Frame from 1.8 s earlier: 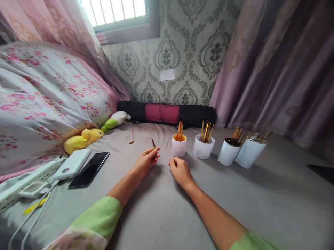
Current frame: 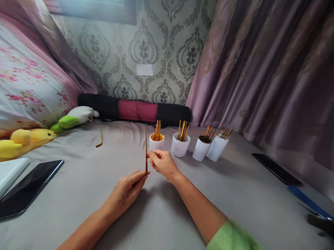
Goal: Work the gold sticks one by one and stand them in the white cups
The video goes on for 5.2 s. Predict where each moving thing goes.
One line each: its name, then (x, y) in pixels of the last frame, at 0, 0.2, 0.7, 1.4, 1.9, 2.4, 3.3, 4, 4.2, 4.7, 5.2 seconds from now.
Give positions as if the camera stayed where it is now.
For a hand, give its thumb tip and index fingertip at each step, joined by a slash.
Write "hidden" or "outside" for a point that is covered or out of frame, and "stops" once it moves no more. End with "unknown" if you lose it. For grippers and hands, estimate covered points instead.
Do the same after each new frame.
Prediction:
gold stick: (147, 151) (146, 153) (146, 155) (146, 158) (147, 156) (148, 157) (151, 154) (149, 154) (149, 155) (156, 144) (167, 124)
left hand: (147, 179)/(151, 180) (148, 180)/(152, 183) (149, 180)/(153, 184) (148, 177)/(151, 177) (146, 176)/(150, 174) (143, 174)/(147, 169) (140, 169)/(143, 168) stops
right hand: (149, 150)/(146, 159) (146, 154)/(146, 161) (144, 157)/(144, 161) (144, 156)/(144, 160) (146, 155)/(145, 159) (148, 154)/(147, 158) (158, 138)/(159, 141) (162, 128)/(164, 134) (161, 128)/(164, 135) (168, 118)/(170, 125) (182, 106)/(180, 112)

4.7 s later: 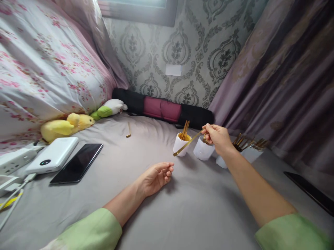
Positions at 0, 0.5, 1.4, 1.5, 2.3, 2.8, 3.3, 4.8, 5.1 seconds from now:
gold stick: (187, 144) (199, 127) (194, 127) (193, 128) (188, 131) (188, 131) (188, 131) hidden hidden
right hand: (204, 121)/(204, 128) (218, 111)/(216, 116) (200, 112)/(198, 116) (198, 113)/(196, 117) (192, 120)/(189, 124) (192, 121)/(189, 126) (191, 121)/(189, 127) (193, 138)/(190, 145) (184, 147)/(181, 153)

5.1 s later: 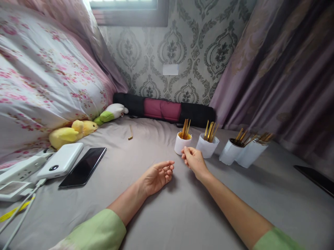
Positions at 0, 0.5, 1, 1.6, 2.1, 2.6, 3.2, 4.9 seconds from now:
left hand: (171, 163)/(174, 163) (170, 163)/(172, 162) (152, 149)/(152, 148) (140, 136)/(137, 136) (138, 132)/(136, 134) (132, 133)/(129, 133) unknown
right hand: (184, 146)/(182, 152) (179, 154)/(176, 160) (180, 157)/(176, 163) stops

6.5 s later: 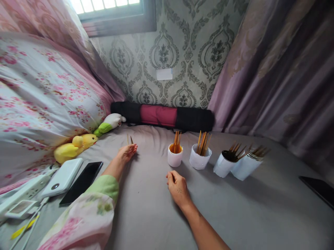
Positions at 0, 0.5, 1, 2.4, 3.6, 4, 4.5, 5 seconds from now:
gold stick: (132, 142) (137, 146) (143, 152) (158, 158) (174, 170) (173, 170) (174, 171) (175, 169)
left hand: (136, 146)/(136, 144) (142, 152)/(142, 149) (149, 160)/(150, 158) (161, 179)/(165, 175) (165, 187)/(171, 186) stops
right hand: (169, 173)/(166, 179) (169, 173)/(166, 179) (169, 173)/(167, 179) (173, 170)/(168, 173) (177, 168)/(171, 170) (177, 167)/(172, 171) (174, 170)/(172, 171) (174, 170)/(172, 170)

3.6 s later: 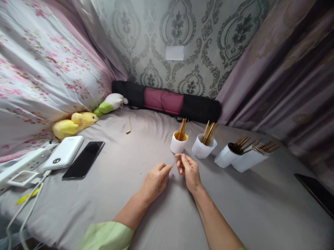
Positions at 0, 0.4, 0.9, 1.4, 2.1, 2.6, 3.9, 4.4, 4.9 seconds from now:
gold stick: (178, 157) (178, 157) (179, 158) (181, 155) (181, 156) (183, 155) (184, 158) (183, 157) (190, 145)
left hand: (168, 172)/(174, 171) (169, 172)/(174, 171) (170, 172)/(174, 171) (169, 172)/(173, 173) (170, 164)/(172, 167) (171, 166)/(173, 169) (171, 168)/(171, 169) (170, 167)/(170, 169) (166, 165)/(168, 165)
right hand: (183, 155)/(176, 157) (184, 155)/(177, 157) (180, 156)/(177, 157) (180, 156)/(177, 157) (180, 156)/(177, 158) (180, 157)/(177, 158) (202, 142)/(198, 144) (201, 139)/(198, 143) (212, 126)/(208, 132)

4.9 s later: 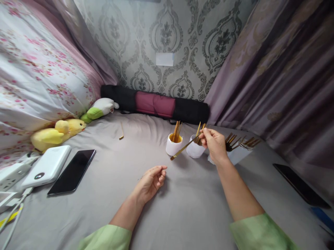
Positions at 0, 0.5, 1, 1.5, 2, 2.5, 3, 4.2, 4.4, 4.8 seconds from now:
gold stick: (186, 146) (195, 129) (189, 127) (182, 130) (179, 132) (178, 132) (180, 132) stops
right hand: (204, 127)/(201, 132) (213, 112)/(209, 117) (201, 110)/(197, 114) (189, 117)/(186, 120) (182, 121)/(179, 124) (181, 122)/(177, 124) (182, 122)/(180, 123) (183, 123)/(180, 122) (184, 123)/(181, 122) (186, 122)/(183, 122)

